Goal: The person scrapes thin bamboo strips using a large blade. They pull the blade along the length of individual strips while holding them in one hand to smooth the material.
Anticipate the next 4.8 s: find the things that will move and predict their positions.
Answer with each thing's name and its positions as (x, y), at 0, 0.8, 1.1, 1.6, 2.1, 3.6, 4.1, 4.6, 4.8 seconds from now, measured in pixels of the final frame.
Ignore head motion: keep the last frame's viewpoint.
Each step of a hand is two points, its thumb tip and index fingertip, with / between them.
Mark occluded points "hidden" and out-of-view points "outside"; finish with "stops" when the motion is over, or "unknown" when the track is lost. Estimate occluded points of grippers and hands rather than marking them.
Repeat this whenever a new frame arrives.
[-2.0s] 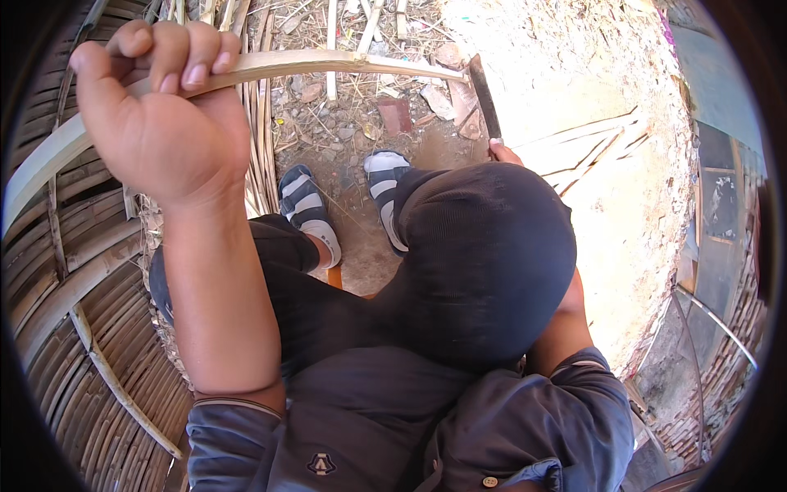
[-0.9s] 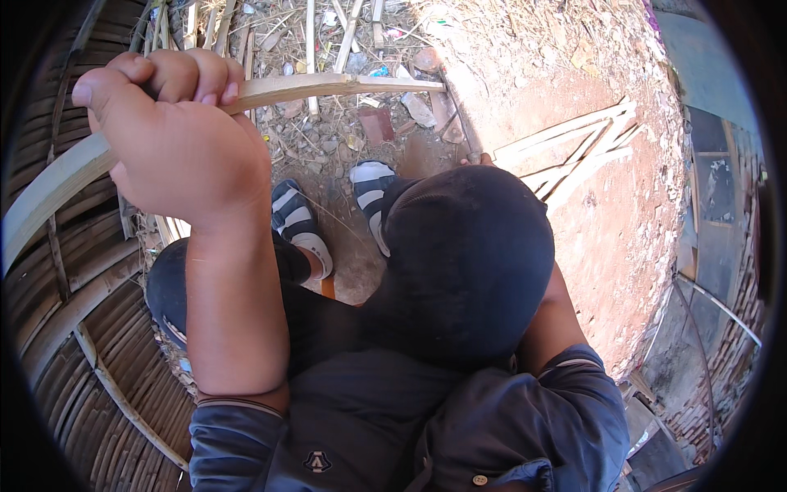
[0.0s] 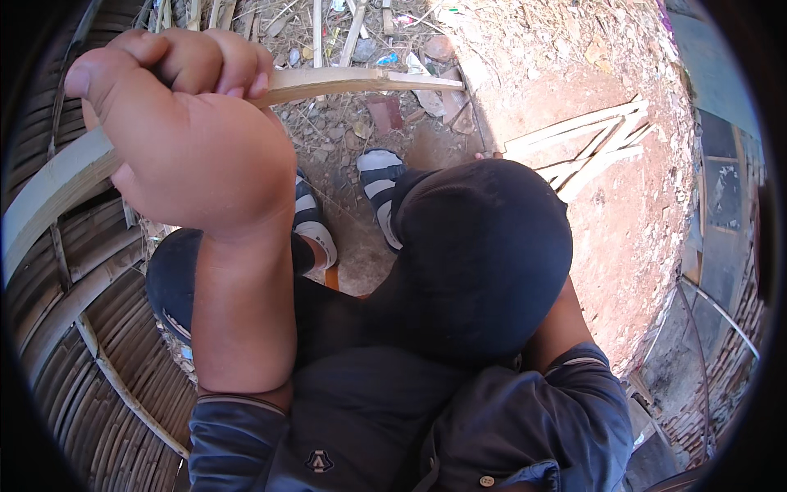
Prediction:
long pale bamboo strip: (301, 82) (309, 100) (302, 96) (293, 100) (296, 102) (286, 104) (278, 94) (146, 103) (127, 136)
machete with wooden handle: (475, 117) (481, 118) (528, 96) (490, 115) (480, 120) (524, 109) (501, 123) (568, 82) (643, 3)
left hand: (82, 70)/(155, 42) (83, 76)/(169, 50) (86, 75)/(162, 51) (94, 72)/(161, 50) (100, 78)/(165, 56) (99, 80)/(163, 57) (99, 79)/(157, 60) unknown
right hand: (492, 144)/(495, 150) (498, 146)/(497, 149) (505, 143)/(502, 143) (498, 150)/(502, 150) (497, 153)/(502, 154) (502, 161)/(508, 162) (503, 164)/(506, 166) (547, 138)/(545, 138) (593, 102)/(591, 96)

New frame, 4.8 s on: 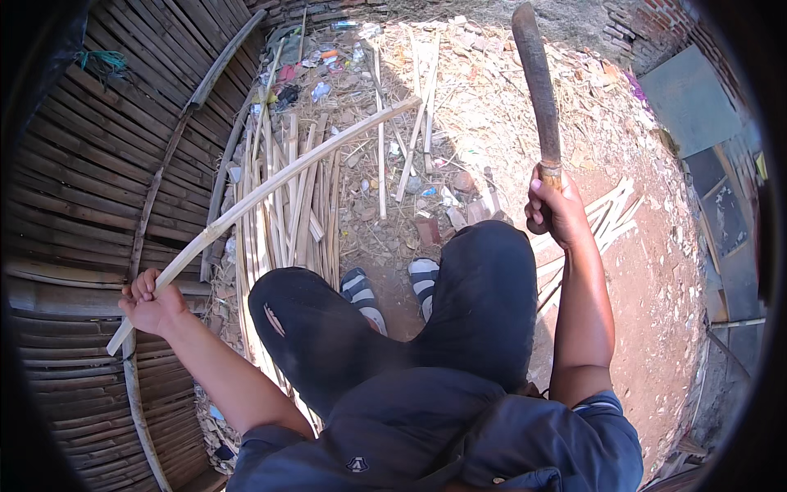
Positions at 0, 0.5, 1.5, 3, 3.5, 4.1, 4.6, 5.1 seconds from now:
long pale bamboo strip: (256, 197) (242, 269) (305, 225) (309, 269) (311, 270) (317, 262) stops
machete with wooden handle: (545, 111) (287, 133) (321, 110) (330, 165) (337, 159) (320, 199) (328, 178) (336, 166)
left hand: (118, 297)/(126, 289) (152, 389)/(155, 383) (287, 348)/(258, 338) (289, 364)/(288, 374) (288, 365)/(288, 378) (296, 359)/(293, 368) stops
right hand: (531, 180)/(534, 179) (311, 218)/(310, 201) (342, 193)/(333, 181) (400, 185)/(399, 170) (405, 177)/(404, 166) (396, 200)/(390, 186) (402, 188)/(398, 174) (406, 179)/(403, 167)

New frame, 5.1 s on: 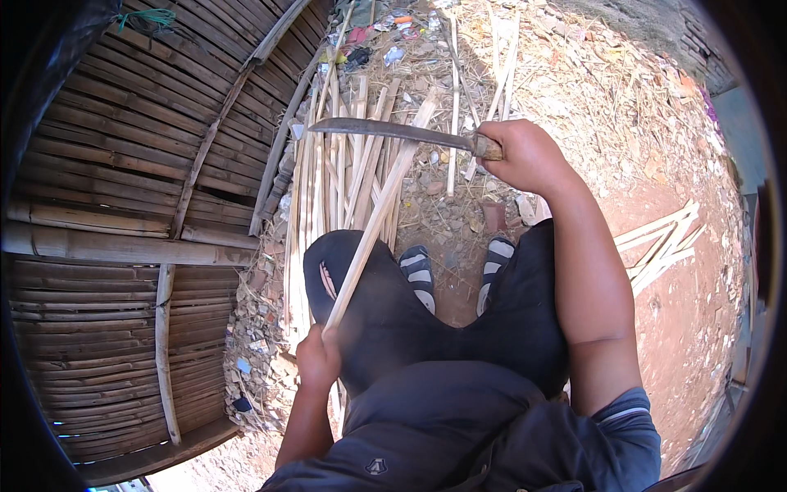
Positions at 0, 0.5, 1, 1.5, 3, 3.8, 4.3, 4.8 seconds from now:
machete with wooden handle: (409, 133) (427, 99) (410, 110) (423, 98) (435, 81) (385, 170) (402, 125) (422, 108)
right hand: (485, 159)/(483, 144) (494, 147)/(493, 130) (481, 154)/(476, 132) (491, 148)/(492, 133) (487, 135)/(491, 120) (466, 183)/(465, 168) (475, 165)/(472, 145) (482, 157)/(482, 139)

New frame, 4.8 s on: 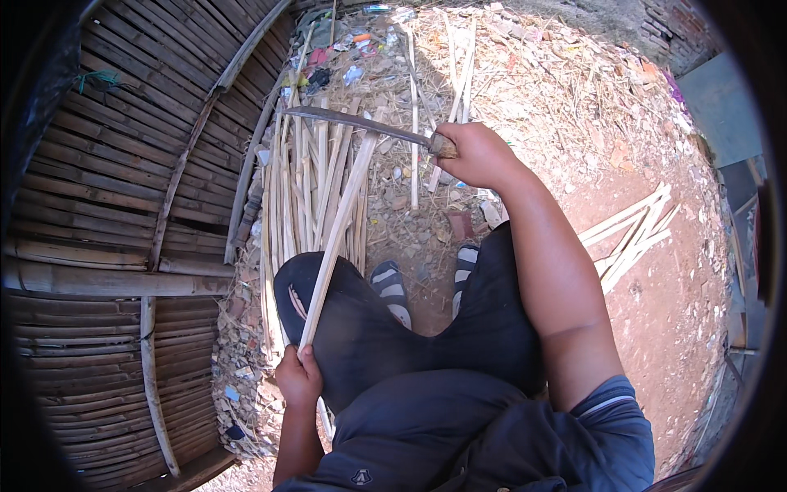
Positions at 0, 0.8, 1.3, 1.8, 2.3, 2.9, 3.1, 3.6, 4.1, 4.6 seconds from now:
machete with wooden handle: (375, 127) (347, 191) (344, 195) (357, 153) (369, 136) (364, 139) (338, 217) (350, 166) (362, 144) (380, 124)
right hand: (436, 168)/(436, 151) (421, 202)/(421, 186) (423, 200)/(421, 181) (428, 183)/(426, 159) (435, 173)/(431, 150) (433, 177)/(429, 154) (415, 216)/(408, 194) (425, 190)/(426, 168) (432, 181)/(429, 158) (445, 162)/(448, 144)

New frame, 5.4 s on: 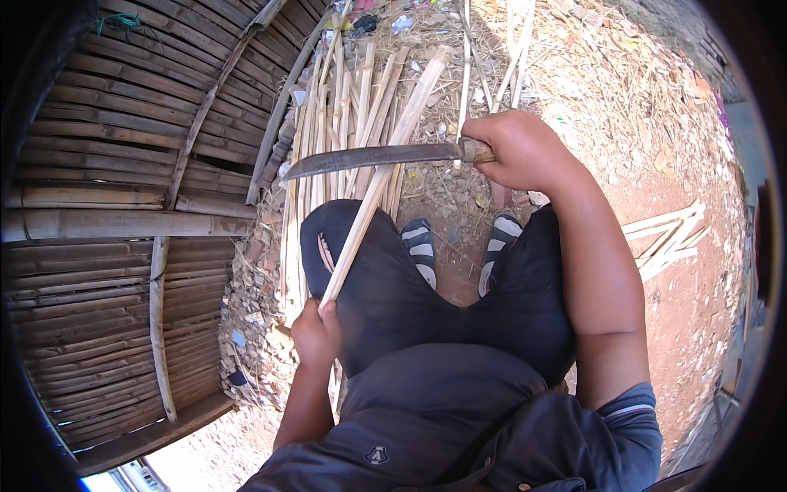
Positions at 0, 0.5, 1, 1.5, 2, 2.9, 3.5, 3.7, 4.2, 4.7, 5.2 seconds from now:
machete with wooden handle: (391, 154) (406, 114) (421, 90) (420, 108) (413, 120) (391, 138) (392, 128) (375, 199) (371, 198) (380, 151) (421, 79)
right hand: (482, 161)/(479, 143) (487, 146)/(490, 130) (494, 139)/(491, 119) (499, 144)/(496, 125) (497, 148)/(496, 131) (479, 160)/(479, 140) (477, 157)/(477, 133) (462, 188)/(453, 164) (458, 187)/(449, 167) (464, 170)/(463, 147) (492, 130)/(493, 113)

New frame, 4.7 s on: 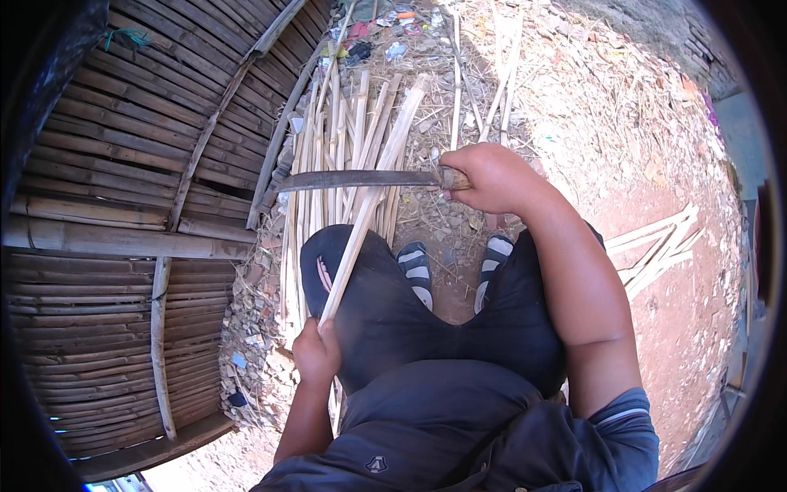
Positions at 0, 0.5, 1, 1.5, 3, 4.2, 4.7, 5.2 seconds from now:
machete with wooden handle: (375, 178) (412, 108) (422, 96) (382, 158) (389, 147) (387, 156) (412, 121) (425, 107)
right hand: (454, 194)/(453, 172) (480, 154)/(480, 138) (480, 149)/(486, 133) (463, 181)/(460, 162) (466, 179)/(464, 158) (470, 180)/(462, 158) (478, 166)/(473, 141) (486, 155)/(487, 134)

